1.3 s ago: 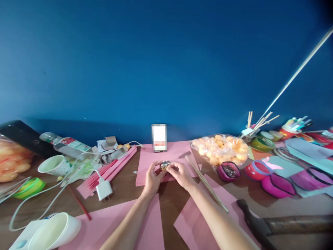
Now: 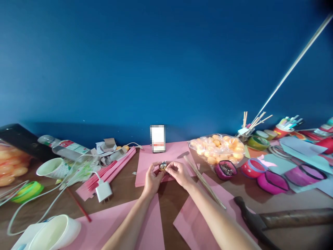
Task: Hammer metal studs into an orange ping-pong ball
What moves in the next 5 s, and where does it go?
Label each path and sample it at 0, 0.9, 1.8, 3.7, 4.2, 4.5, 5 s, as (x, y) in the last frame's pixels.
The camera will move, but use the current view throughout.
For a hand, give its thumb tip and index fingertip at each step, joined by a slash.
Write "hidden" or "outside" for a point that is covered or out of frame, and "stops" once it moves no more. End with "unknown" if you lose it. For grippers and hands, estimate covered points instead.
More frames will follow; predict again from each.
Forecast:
left hand: (166, 171)/(161, 164) (166, 171)/(162, 164) (167, 172)/(162, 164) (159, 167)/(159, 162) (160, 168)/(160, 162) (160, 168)/(160, 162) (164, 171)/(160, 160)

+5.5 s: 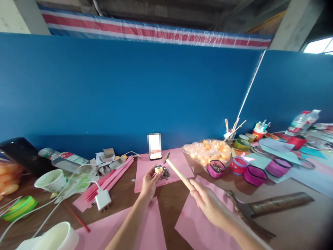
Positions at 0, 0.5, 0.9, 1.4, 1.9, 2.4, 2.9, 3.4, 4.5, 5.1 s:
small hammer with light wooden handle: (182, 178) (177, 181) (178, 178) (176, 180) (178, 178) (177, 180) (176, 181) (178, 182) (192, 174) (197, 172)
right hand: (194, 190)/(188, 185) (190, 193)/(182, 188) (190, 190)/(183, 188) (188, 190)/(182, 186) (190, 193)/(183, 185) (192, 196)/(184, 184) (190, 196)/(182, 186) (190, 193)/(183, 186) (200, 180)/(195, 170) (202, 177)/(198, 168)

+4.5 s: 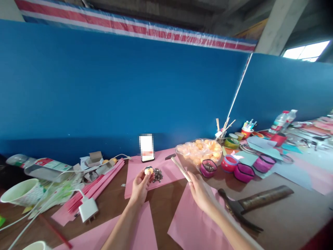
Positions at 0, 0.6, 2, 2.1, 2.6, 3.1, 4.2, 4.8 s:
orange ping-pong ball with metal studs: (149, 171) (149, 171) (147, 172) (148, 173) (145, 170) (140, 161) (129, 158) (134, 159)
small hammer with light wooden handle: (185, 174) (190, 173) (195, 179) stops
left hand: (150, 172)/(150, 168) (150, 172)/(150, 168) (147, 172)/(148, 171) (148, 173)/(149, 172) (142, 168)/(147, 167) (137, 163)/(142, 157) (123, 158)/(134, 149) (130, 160)/(139, 152)
right hand: (193, 181)/(189, 171) (195, 178)/(192, 168) (163, 165)/(160, 165) stops

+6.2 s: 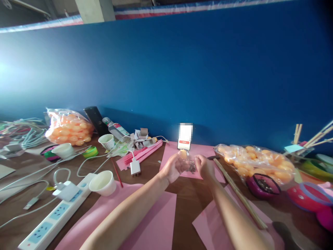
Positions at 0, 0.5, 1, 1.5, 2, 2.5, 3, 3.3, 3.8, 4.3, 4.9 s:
orange ping-pong ball with metal studs: (184, 155) (191, 149) (179, 157) (178, 158) (179, 159) stops
left hand: (180, 152)/(187, 154) (187, 147)/(192, 150) (177, 155)/(181, 156) (177, 158)/(180, 157) (178, 160)/(179, 157) (179, 160)/(179, 153) (178, 159)/(179, 153) (178, 159)/(179, 152) (179, 159)/(178, 151) (180, 161)/(179, 152) (181, 162)/(179, 152)
right hand: (197, 158)/(195, 157) (197, 159)/(194, 158) (199, 157)/(195, 156) (197, 158)/(194, 158) (194, 159)/(193, 162) (198, 159)/(194, 158) (197, 163)/(193, 162) (198, 160)/(196, 160) (192, 154)/(192, 156) (188, 157)/(187, 159) (186, 159)/(185, 161)

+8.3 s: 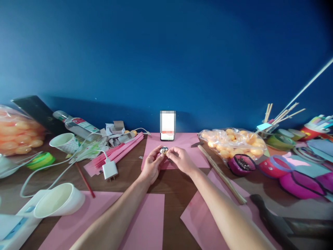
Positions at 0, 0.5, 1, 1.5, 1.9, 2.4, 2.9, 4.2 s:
right hand: (169, 153)/(168, 156) (169, 153)/(168, 156) (167, 153)/(167, 156) (167, 153)/(167, 155) (167, 153)/(168, 154) (168, 152)/(169, 153) (167, 153)/(165, 149) (169, 153)/(167, 147)

